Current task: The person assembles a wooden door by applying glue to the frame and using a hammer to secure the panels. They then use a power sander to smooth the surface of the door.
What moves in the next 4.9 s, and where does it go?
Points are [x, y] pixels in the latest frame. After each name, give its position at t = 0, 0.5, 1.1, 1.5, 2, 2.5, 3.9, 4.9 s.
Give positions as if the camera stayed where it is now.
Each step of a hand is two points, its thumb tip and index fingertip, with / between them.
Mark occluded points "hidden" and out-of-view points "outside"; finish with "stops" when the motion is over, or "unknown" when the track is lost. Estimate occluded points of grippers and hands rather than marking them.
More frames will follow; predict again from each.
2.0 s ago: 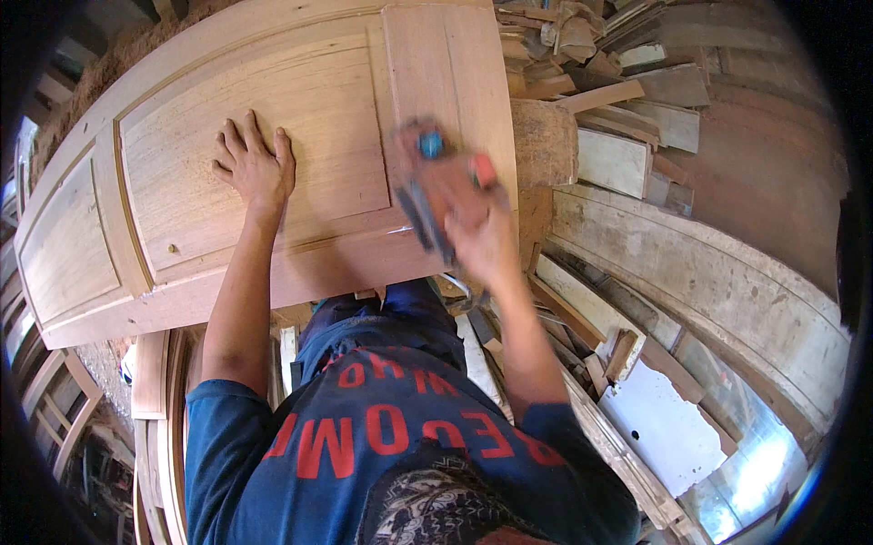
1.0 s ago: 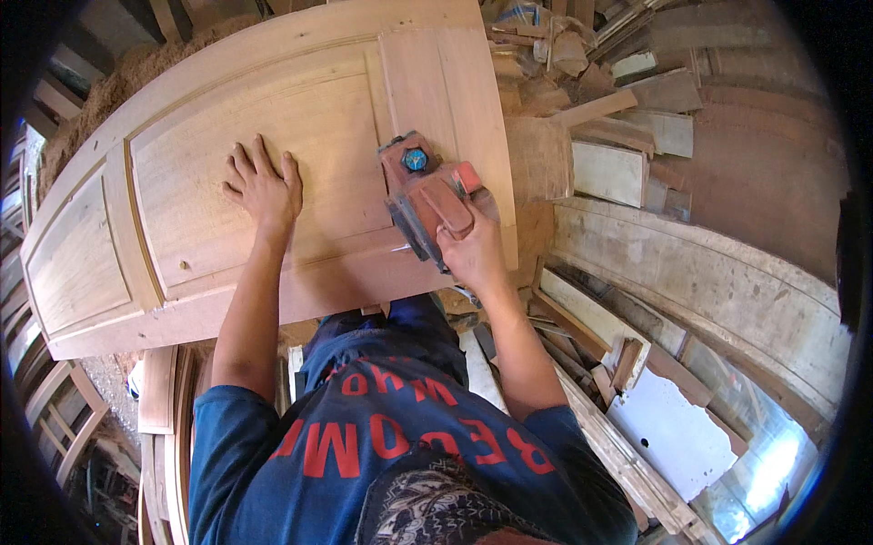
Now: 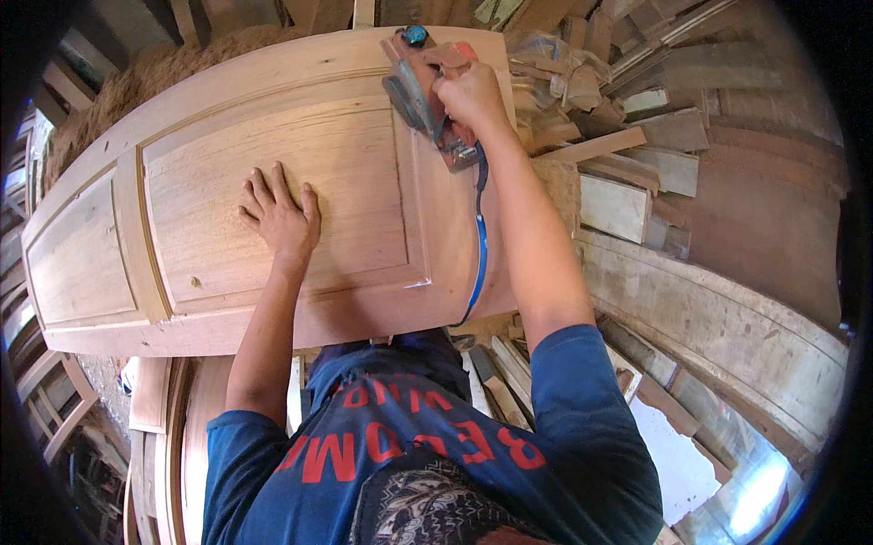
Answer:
red electric planer with blue knob: [434, 95] [466, 196] [394, 336] [247, 326] [216, 196] [216, 135] [156, 127] [112, 148]
black power cord with taped section: [480, 266] [452, 327] [410, 418] [325, 394] [243, 356] [217, 289] [195, 172] [145, 183]
left hand: [306, 187]/[275, 164] [318, 180]/[286, 157] [354, 381]/[352, 358] [307, 373]/[302, 375] [162, 383]/[162, 383] [137, 311]/[138, 293] [103, 297]/[96, 308] [100, 290]/[91, 297]
right hand: [443, 78]/[449, 76] [482, 175]/[484, 149] [424, 346]/[426, 314] [263, 342]/[265, 317] [210, 192]/[205, 158] [218, 127]/[225, 109] [167, 115]/[164, 110] [114, 133]/[108, 139]

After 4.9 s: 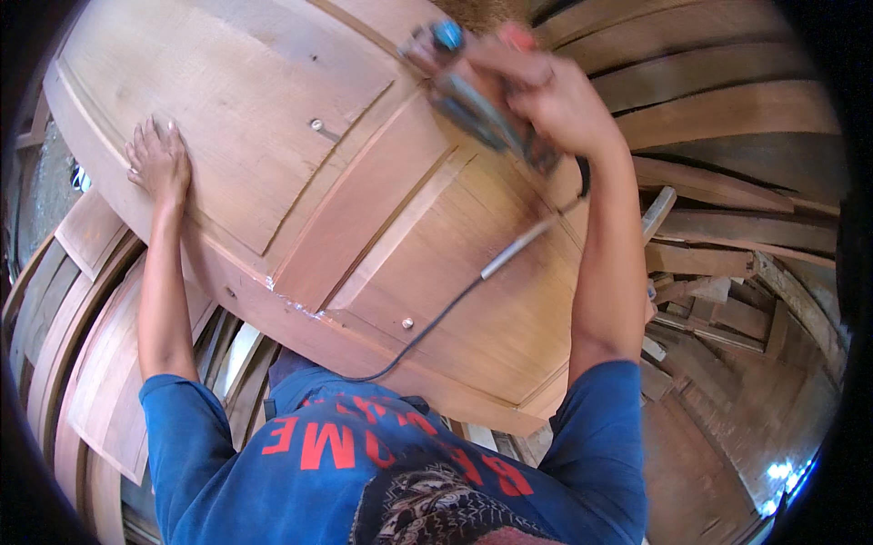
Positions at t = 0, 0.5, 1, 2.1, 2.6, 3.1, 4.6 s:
red electric planer with blue knob: [486, 93] [570, 201] [533, 137] [581, 200] [555, 168] [503, 97] [67, 129]
black power cord with taped section: [516, 248] [545, 314] [538, 273] [545, 308] [542, 286] [536, 258] [103, 262]
left hand: [180, 124]/[155, 113] [538, 189]/[553, 148] [489, 106]/[482, 82] [552, 179]/[551, 148] [518, 143]/[516, 123] [202, 117]/[170, 107] [115, 270]/[125, 253]
right hand: [520, 100]/[492, 72] [587, 238]/[586, 214] [555, 164]/[546, 141] [589, 231]/[588, 208] [568, 201]/[566, 182] [538, 117]/[525, 93] [62, 121]/[71, 104]

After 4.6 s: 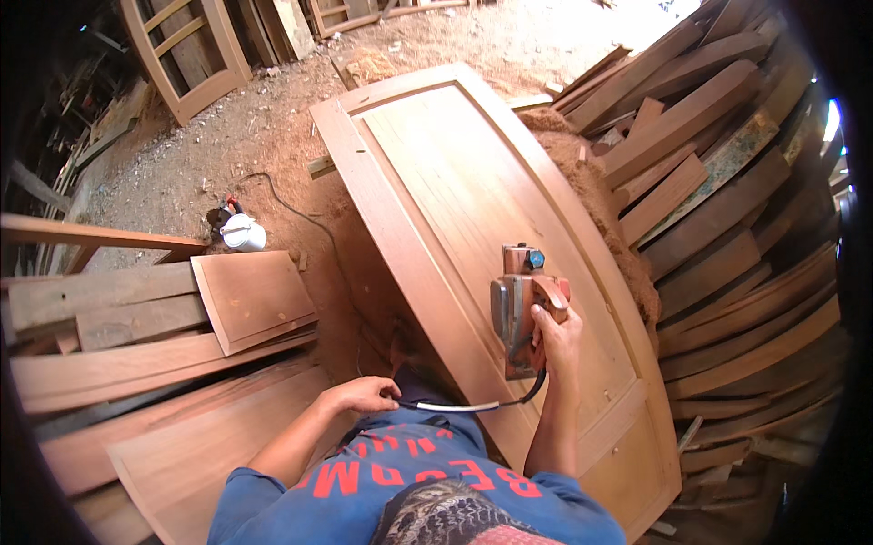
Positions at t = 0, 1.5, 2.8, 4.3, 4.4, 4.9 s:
red electric planer with blue knob: [527, 309] [405, 157] [499, 98] [476, 68] [469, 61] [489, 85]
black power cord with taped section: [457, 407] [347, 201] [488, 152] [479, 105] [473, 100] [459, 121]
left hand: [394, 404]/[394, 391] [366, 96]/[369, 96] [392, 89]/[385, 94] stops
right hand: [536, 304]/[538, 295] [404, 159]/[417, 161] [510, 101]/[511, 100] [490, 68]/[490, 69] [480, 59]/[481, 62] [493, 85]/[498, 83]

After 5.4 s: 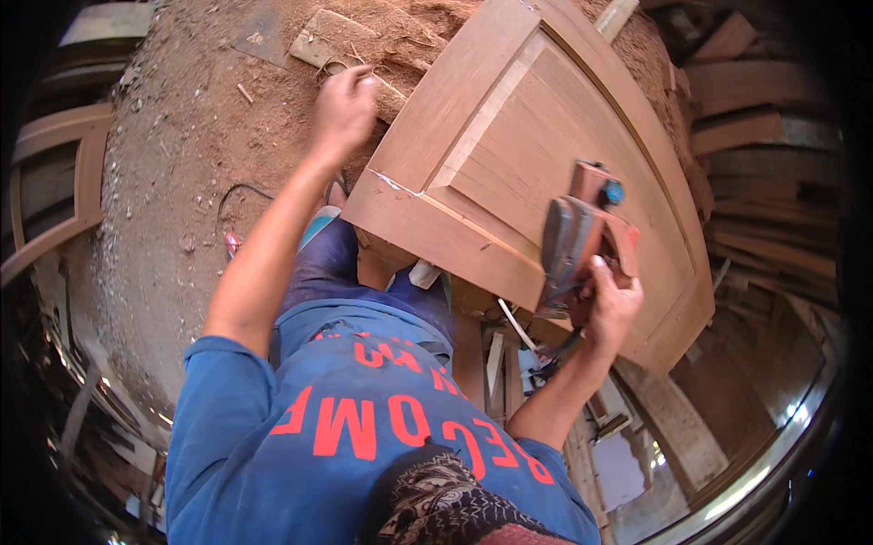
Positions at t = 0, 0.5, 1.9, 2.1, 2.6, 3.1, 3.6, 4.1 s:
red electric planer with blue knob: [587, 245] [422, 261] [536, 289] [522, 272] [441, 233] [341, 181] [524, 280] [422, 217]
black power cord with taped section: [517, 326] [398, 332] [535, 329] [527, 327] [477, 286] [430, 267] [519, 345] [476, 299]
left hand: [370, 78]/[366, 69] [310, 167]/[316, 154] [309, 316]/[299, 305] [368, 275]/[353, 256] [350, 256]/[355, 243] [358, 290]/[365, 287] [433, 320]/[432, 316] [391, 309]/[391, 305]
right hand: [594, 259]/[606, 243] [426, 291]/[438, 275] [555, 311]/[557, 305] [544, 294]/[545, 285] [471, 244]/[471, 234] [356, 184]/[356, 161] [544, 309]/[541, 293] [452, 226]/[445, 207]

